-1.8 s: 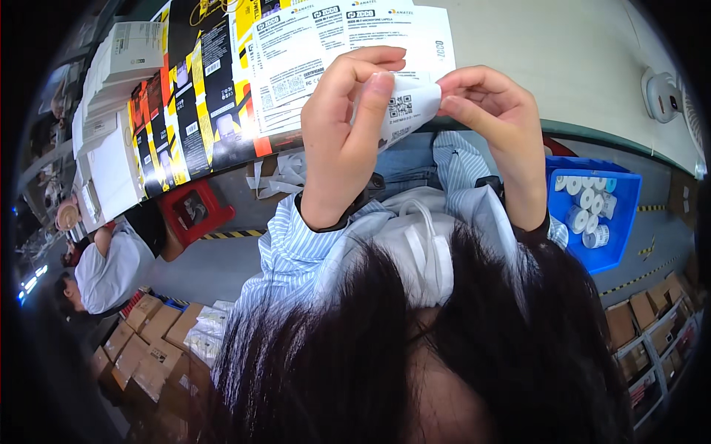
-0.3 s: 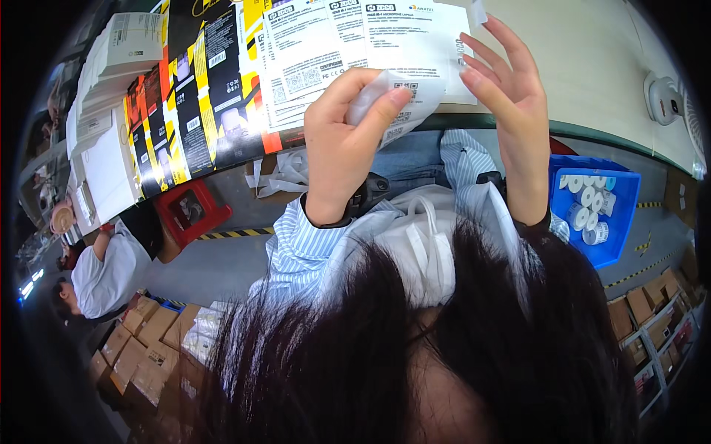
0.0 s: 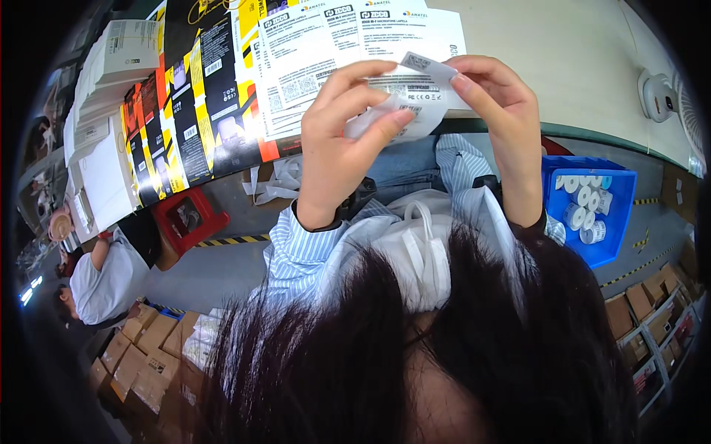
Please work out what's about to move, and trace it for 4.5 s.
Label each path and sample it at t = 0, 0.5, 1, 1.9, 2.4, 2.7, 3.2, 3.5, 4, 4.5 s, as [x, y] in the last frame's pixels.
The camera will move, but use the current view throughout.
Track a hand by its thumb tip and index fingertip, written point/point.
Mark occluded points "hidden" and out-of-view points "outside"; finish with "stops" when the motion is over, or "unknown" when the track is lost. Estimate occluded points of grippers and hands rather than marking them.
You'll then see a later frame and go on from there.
strip of QR code stickers: [409, 117] [416, 141] [414, 141] [411, 142] [374, 116] [363, 108] [378, 117] [376, 104] [385, 109] [406, 136]
flat white printed box sleeve: [409, 47] [409, 47] [409, 47] [410, 55] [454, 56] [444, 47] stops
flat white printed box sleeve: [344, 39] [344, 39] [344, 39] [344, 39] [344, 39] [344, 39] [344, 39] [344, 39] [344, 39] [400, 40]
small QR code sticker: [424, 67] [417, 65] [417, 65] [412, 66] [458, 53] [471, 41] stops
small QR code sticker: hidden hidden hidden hidden hidden [377, 94] [437, 32] [403, 3] outside outside
small QR code sticker: hidden hidden hidden hidden hidden hidden hidden [380, 86] [433, 40] [424, 43]
left hand: [404, 119]/[392, 109] [411, 137]/[402, 132] [410, 140]/[404, 131] [406, 134]/[403, 130] [371, 116]/[366, 111] [365, 103]/[356, 87] [388, 98]/[375, 80] [377, 77]/[366, 56] [387, 91]/[371, 81] [420, 121]/[401, 116]
right hand: [453, 83]/[449, 68] [429, 56]/[432, 54] [429, 57]/[432, 55] [445, 45]/[480, 38] [460, 65]/[448, 23] [403, 98]/[401, 77] [459, 46]/[459, 26] [400, 96]/[419, 21] [456, 44]/[501, 2] [437, 56]/outside

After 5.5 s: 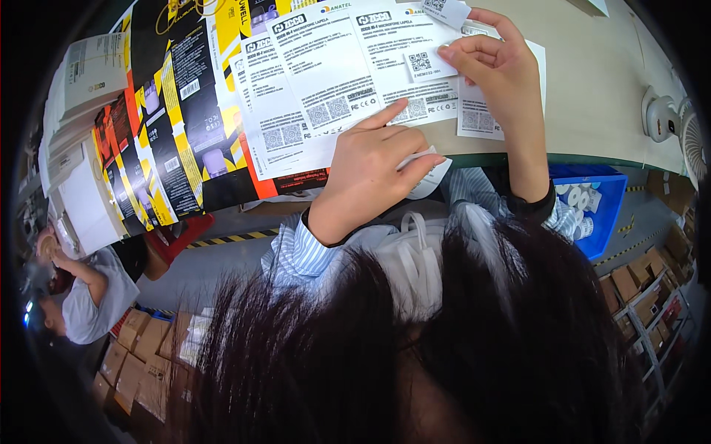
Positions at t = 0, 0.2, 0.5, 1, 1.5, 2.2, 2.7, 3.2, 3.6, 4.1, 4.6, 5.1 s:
strip of QR code stickers: [428, 174] [427, 176] [428, 174] [429, 174] [380, 180] [381, 193] [384, 192] [384, 192] [370, 200] [352, 178] [347, 169] [329, 169]
flat white printed box sleeve: [411, 64] [411, 64] [411, 64] [411, 64] [410, 63] [453, 66] stops
flat white printed box sleeve: [325, 69] [325, 69] [325, 69] [325, 69] [325, 69] [325, 69] [325, 69] [325, 69] [322, 75] [393, 36] stops
small QR code sticker: [443, 9] [442, 5] [444, 6] hidden hidden [344, 68] [340, 67] [341, 68] [331, 70] [421, 73] hidden hidden
small QR code sticker: [423, 64] [421, 63] [422, 65] [418, 63] hidden hidden hidden [470, 69] stops
small QR code sticker: hidden hidden hidden hidden hidden hidden hidden hidden hidden hidden [361, 124] [326, 56]
left hand: [440, 158]/[417, 155] [438, 158]/[417, 157] [436, 157]/[418, 158] [436, 160]/[418, 156] [385, 157]/[363, 160] [388, 173]/[371, 176] [391, 172]/[374, 175] [390, 170]/[372, 174] [374, 183]/[354, 185] [348, 166]/[332, 176] [358, 167]/[338, 128] [338, 165]/[315, 140]
right hand: [442, 53]/[459, 21] [440, 52]/[458, 20] [441, 56]/[462, 21] [422, 73]/[439, 21] [400, 94]/[412, 27] [368, 50]/[372, 47] [360, 51]/[367, 48] [341, 75]/[376, 41] [343, 56]/[350, 7] [378, 150]/[373, 109] [385, 120]/[382, 99] [361, 146]/[359, 65]

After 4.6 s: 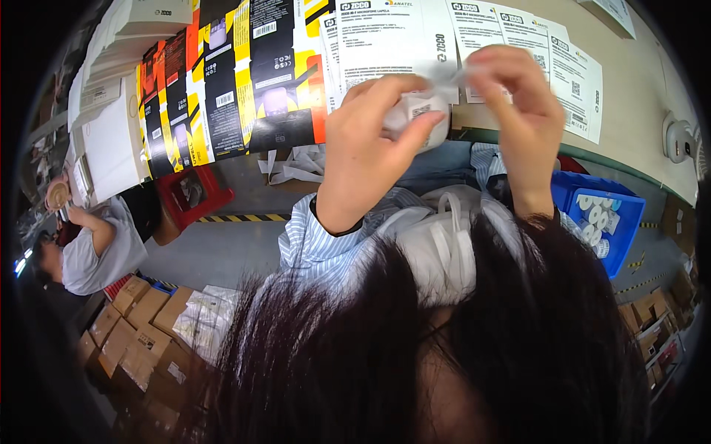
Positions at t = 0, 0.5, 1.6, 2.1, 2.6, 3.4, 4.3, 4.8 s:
strip of QR code stickers: [420, 118] [403, 115] [417, 138] [420, 140] [423, 141] [422, 141] [419, 156] [421, 160]
flat white printed box sleeve: [394, 42] [394, 42] [394, 42] [394, 42] [394, 42] [394, 42] [465, 53] [500, 55]
small QR code sticker: [444, 75] [416, 19] [426, 0] outside [426, 2] hidden hidden [438, 40]
small QR code sticker: hidden [402, 103] [404, 57] [403, 60] [404, 60] [398, 56] [467, 56] hidden
left hand: [430, 119]/[420, 79] [415, 111]/[398, 83] [411, 135]/[400, 128] [411, 136]/[400, 133] [412, 137]/[400, 135] [414, 136]/[401, 136] [412, 156]/[396, 155] [410, 159]/[397, 158]
right hand: [466, 76]/[466, 59] [434, 101]/[442, 34] [416, 47]/[435, 3] [416, 49]/[435, 6] [418, 49]/[436, 7] [409, 54]/outside [451, 81]/[451, 22] [455, 59]/[457, 45]

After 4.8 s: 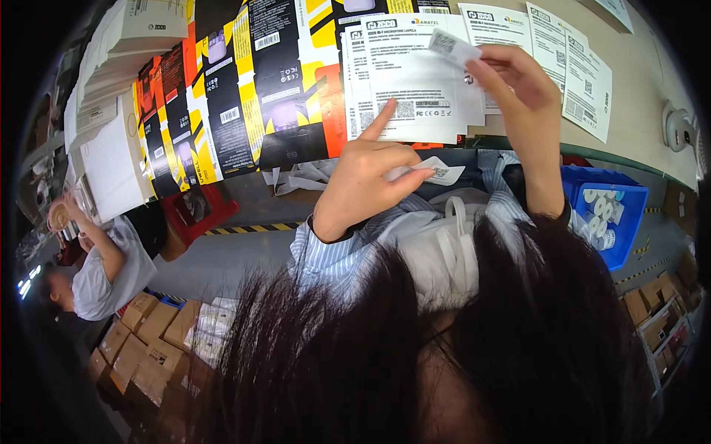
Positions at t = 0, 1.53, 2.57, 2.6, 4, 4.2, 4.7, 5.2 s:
strip of QR code stickers: [438, 171] [439, 172] [433, 176] [432, 177] [448, 141] [433, 143] [429, 146] [419, 158]
flat white printed box sleeve: [417, 69] [417, 69] [417, 69] [426, 72] [512, 56] stops
small QR code sticker: [451, 48] [423, 71] [425, 72] [425, 72] hidden hidden hidden hidden
small QR code sticker: hidden hidden hidden hidden [506, 70] [496, 65] [471, 52] hidden
small QR code sticker: hidden hidden hidden hidden [457, 134] [444, 132] [432, 137] [453, 96]
left hand: [427, 170]/[413, 169] [429, 169]/[418, 171] [420, 174]/[408, 177] [424, 172]/[412, 176] [445, 145]/[434, 124] [433, 148]/[419, 125] [443, 145]/[436, 103] [430, 154]/[410, 154]
right hand: [469, 68]/[470, 53] [412, 82]/[450, 59] [406, 122]/[389, 71] [388, 131]/[371, 83] [515, 94]/[530, 66] [476, 125]/[510, 47] [456, 136]/[481, 60] [476, 97]/[513, 38]

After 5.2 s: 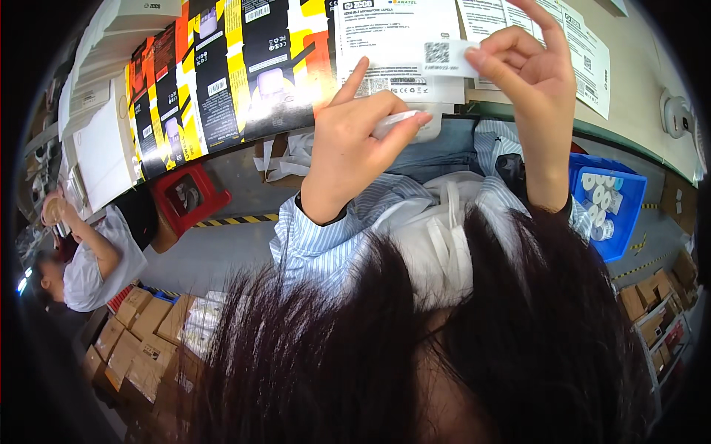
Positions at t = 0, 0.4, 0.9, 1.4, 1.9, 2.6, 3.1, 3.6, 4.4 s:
strip of QR code stickers: [411, 122] [441, 145] [437, 141] [435, 141] [424, 149] [415, 151] [421, 147] [420, 147] [416, 143]
flat white printed box sleeve: [398, 47] [406, 57] [408, 60] [408, 60] [407, 54] [454, 19] stops
small QR code sticker: hidden hidden hidden hidden hidden [414, 51] [408, 66] [406, 69] [398, 67]
small QR code sticker: [444, 57] [422, 55] [419, 57] [415, 57] [411, 55] hidden hidden hidden hidden
left hand: [423, 118]/[401, 117] [452, 144]/[432, 148] [441, 138]/[423, 141] [441, 140]/[423, 142] [429, 146]/[414, 154] [418, 146]/[402, 155] [422, 144]/[406, 155] [423, 146]/[406, 157] [416, 140]/[405, 148]
right hand: [469, 55]/[504, 2] [442, 51]/outside [439, 50]/outside [429, 58]/outside [445, 45]/outside [440, 54]/[445, 45] [428, 58]/[432, 57] [425, 61]/[429, 60] [436, 54]/[455, 35]

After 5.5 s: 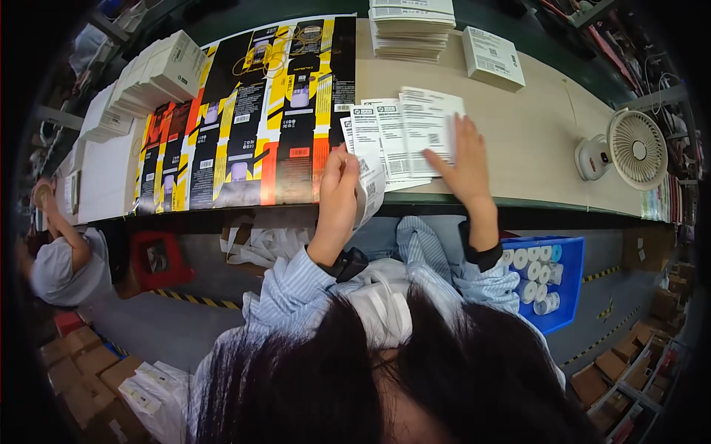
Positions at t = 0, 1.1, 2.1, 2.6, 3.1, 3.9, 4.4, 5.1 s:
strip of QR code stickers: [370, 186] [392, 190] [400, 195] [426, 198] [377, 172] [243, 173] [182, 180] [178, 190]
flat white printed box sleeve: [431, 124] [427, 151] [410, 161] [462, 143] [480, 57] [492, 44] stops
rubber-banded bundle of white sleeves: [178, 64] [178, 64] [178, 64] [178, 64] [178, 64] [171, 63] [213, 76] [219, 95]
left hand: [352, 156]/[360, 162] [392, 170]/[394, 165] [396, 180]/[401, 175] [428, 189]/[430, 185] [371, 157]/[372, 154] [183, 66]/[146, 87] [233, 101]/[180, 87] [238, 126]/[193, 104]
right hand: [427, 152]/[459, 115] [469, 148]/[469, 144] [416, 187]/[446, 137] [484, 136]/[502, 114] [492, 52]/[507, 46] [532, 10]/outside [230, 68]/[240, 54] [239, 78]/[245, 86]

